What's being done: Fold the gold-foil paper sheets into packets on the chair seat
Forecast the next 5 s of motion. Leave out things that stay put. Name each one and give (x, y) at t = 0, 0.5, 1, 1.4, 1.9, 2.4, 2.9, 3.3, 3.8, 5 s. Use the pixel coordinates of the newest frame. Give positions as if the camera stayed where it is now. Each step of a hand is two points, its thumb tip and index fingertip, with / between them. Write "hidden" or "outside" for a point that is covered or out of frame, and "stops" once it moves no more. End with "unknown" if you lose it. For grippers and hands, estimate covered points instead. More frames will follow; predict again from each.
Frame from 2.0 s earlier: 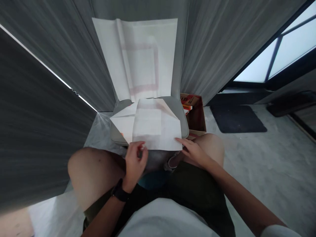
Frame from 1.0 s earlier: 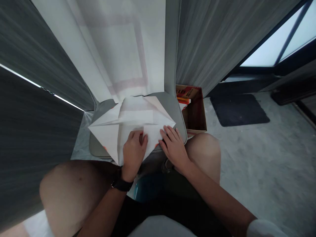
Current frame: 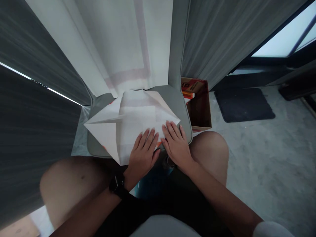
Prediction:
left hand: (158, 149)/(160, 134) (158, 148)/(160, 133) (158, 148)/(161, 133) (158, 148)/(160, 134) (157, 149)/(160, 135) (157, 148)/(159, 135) (159, 149)/(159, 135) (176, 150)/(172, 133) (132, 199)/(135, 182) (102, 139)/(100, 130)
right hand: (162, 138)/(161, 126) (162, 138)/(161, 125) (162, 138)/(161, 125) (162, 138)/(160, 125) (162, 138)/(161, 126) (161, 134)/(160, 129) (179, 119)/(181, 119) (179, 119)/(182, 117) (179, 120)/(178, 116) (173, 129)/(171, 118)

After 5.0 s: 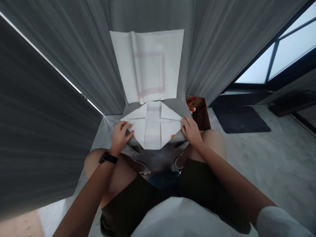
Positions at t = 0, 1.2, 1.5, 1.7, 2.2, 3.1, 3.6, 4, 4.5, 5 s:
folded white paper sheet with orange-bordered gold foil: (153, 122) (157, 130) (158, 133) (157, 132) (159, 137) (162, 128) (163, 123) (164, 124) (163, 126) (162, 128)
left hand: (132, 130)/(131, 124) (130, 147)/(131, 131) (130, 149)/(132, 136) (131, 147)/(134, 134) (130, 147)/(135, 137) unknown
right hand: (182, 127)/(180, 119) (181, 142)/(180, 124) (183, 140)/(181, 126) (181, 140)/(178, 125) (187, 137)/(179, 132) unknown

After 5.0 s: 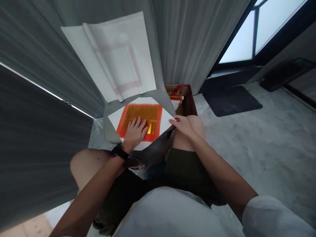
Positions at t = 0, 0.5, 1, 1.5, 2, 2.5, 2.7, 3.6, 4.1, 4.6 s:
folded white paper sheet with orange-bordered gold foil: (141, 122) (141, 120) (141, 121) (143, 120) (142, 121) (130, 122) (129, 122) (136, 127) (142, 126) (141, 123)
left hand: (146, 128)/(144, 120) (140, 127)/(140, 118) (152, 125)/(152, 119) (159, 127)/(159, 119) (122, 124)/(125, 121) (145, 125)/(150, 124) (139, 134)/(146, 130) (126, 152)/(135, 143) (121, 142)/(128, 135) (120, 138)/(127, 131)
right hand: (169, 120)/(170, 121) (168, 120)/(170, 122) (167, 122)/(167, 124) (170, 118)/(169, 121) (169, 116)/(167, 117) (141, 110)/(150, 97) (156, 126)/(157, 105) (160, 130)/(156, 131) (168, 129)/(160, 128) (168, 128)/(162, 126)

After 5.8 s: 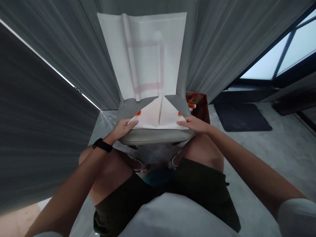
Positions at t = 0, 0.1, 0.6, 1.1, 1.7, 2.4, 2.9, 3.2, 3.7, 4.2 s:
folded white paper sheet with orange-bordered gold foil: (159, 117) (158, 114) (157, 113) (157, 118) (157, 132) (156, 130) (158, 119) (156, 118) (156, 112) (156, 119)
left hand: (139, 122)/(136, 127) (139, 120)/(137, 124) (137, 119)/(135, 122) (136, 129)/(134, 129) (136, 143)/(143, 127) (135, 135)/(141, 131) (139, 126)/(137, 130) (137, 120)/(130, 126) (140, 123)/(137, 124) (142, 135)/(144, 133)
right hand: (176, 124)/(185, 129) (175, 121)/(182, 126) (177, 115)/(183, 123) (183, 127)/(182, 128) (178, 145)/(171, 127) (178, 143)/(169, 135) (175, 124)/(182, 131) (173, 118)/(178, 122) (174, 109)/(180, 114) (175, 126)/(175, 127)

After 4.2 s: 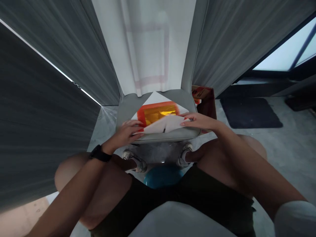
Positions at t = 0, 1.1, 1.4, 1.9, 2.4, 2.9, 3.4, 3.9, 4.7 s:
folded white paper sheet with orange-bordered gold foil: (159, 116) (162, 114) (159, 111) (155, 111) (156, 116) (160, 116) (160, 111) (161, 109) (159, 111)
left hand: (144, 134)/(146, 131) (144, 123)/(139, 130) (143, 118)/(139, 118) (139, 114)/(136, 112) (150, 106)/(143, 109) (156, 106)/(153, 107) (155, 95)/(153, 98) (155, 92)/(156, 98) (156, 88)/(155, 92)
right hand: (180, 124)/(180, 124) (179, 117)/(189, 122) (176, 112)/(184, 115) (173, 108)/(175, 111) (170, 105)/(174, 108) (161, 100)/(162, 103) (160, 91)/(165, 98) (162, 88)/(163, 95) (159, 92)/(162, 99)

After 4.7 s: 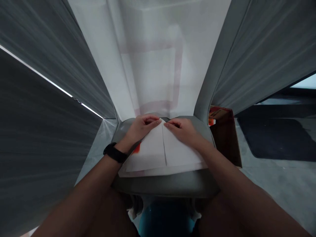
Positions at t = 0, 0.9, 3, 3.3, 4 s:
folded white paper sheet with orange-bordered gold foil: (163, 151) (165, 153) (167, 154) (169, 158) (167, 157)
left hand: (161, 120)/(160, 122) (163, 122)/(164, 127) (164, 127)/(162, 127) stops
right hand: (165, 124)/(168, 132) (165, 124)/(172, 133) (219, 143)/(213, 137) (174, 172)/(172, 155) (165, 188)/(166, 165)

